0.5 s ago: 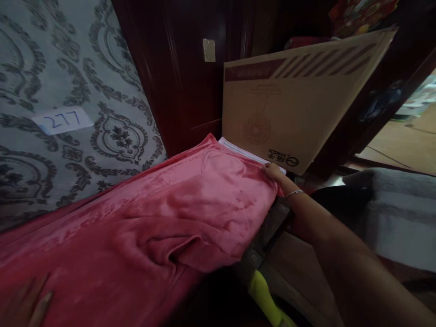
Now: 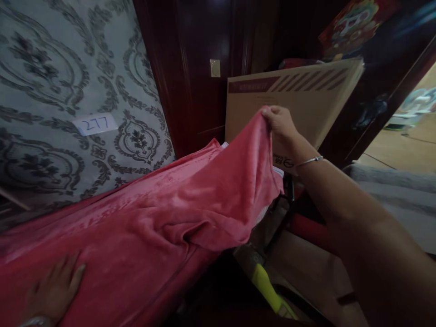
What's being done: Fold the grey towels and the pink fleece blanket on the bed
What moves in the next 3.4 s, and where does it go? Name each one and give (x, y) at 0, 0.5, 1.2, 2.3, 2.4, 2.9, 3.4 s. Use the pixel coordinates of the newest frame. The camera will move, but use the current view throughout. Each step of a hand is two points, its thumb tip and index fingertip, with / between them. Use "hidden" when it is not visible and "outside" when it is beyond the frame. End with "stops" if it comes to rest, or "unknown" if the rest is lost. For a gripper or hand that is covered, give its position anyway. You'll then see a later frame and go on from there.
pink fleece blanket: (136, 238) (132, 246) (135, 247) (137, 241) (139, 239) (141, 237) (141, 254)
right hand: (260, 112)/(264, 117) (185, 112)/(188, 117) (199, 224)/(189, 216) (251, 240)/(246, 238) (252, 234)/(248, 233) (247, 209)/(242, 199) (250, 187)/(252, 183)

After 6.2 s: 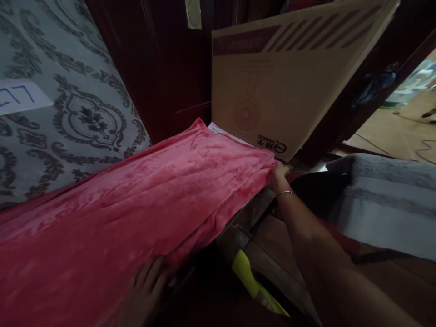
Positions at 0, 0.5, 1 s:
pink fleece blanket: (112, 232) (118, 227) (121, 216)
left hand: (153, 288)/(169, 272) (158, 292)/(172, 271) (165, 233)/(177, 220)

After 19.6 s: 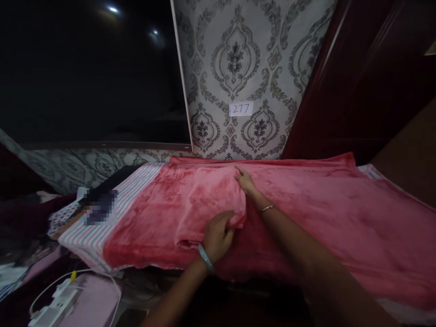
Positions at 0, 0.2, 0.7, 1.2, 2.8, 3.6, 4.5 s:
pink fleece blanket: (286, 213) (292, 212) (292, 211) (294, 210) (288, 214) stops
left hand: (231, 227)/(237, 216) (244, 242)/(252, 232) (252, 246)/(256, 233) (257, 243)/(260, 231) (215, 180)/(210, 175) (231, 180)/(231, 175) (218, 185)/(215, 176)
right hand: (234, 178)/(233, 167) (243, 185)/(241, 174) (244, 186)/(244, 176) (254, 222)/(248, 207) (229, 179)/(233, 174) (240, 168)/(242, 161) (246, 176)/(245, 168)

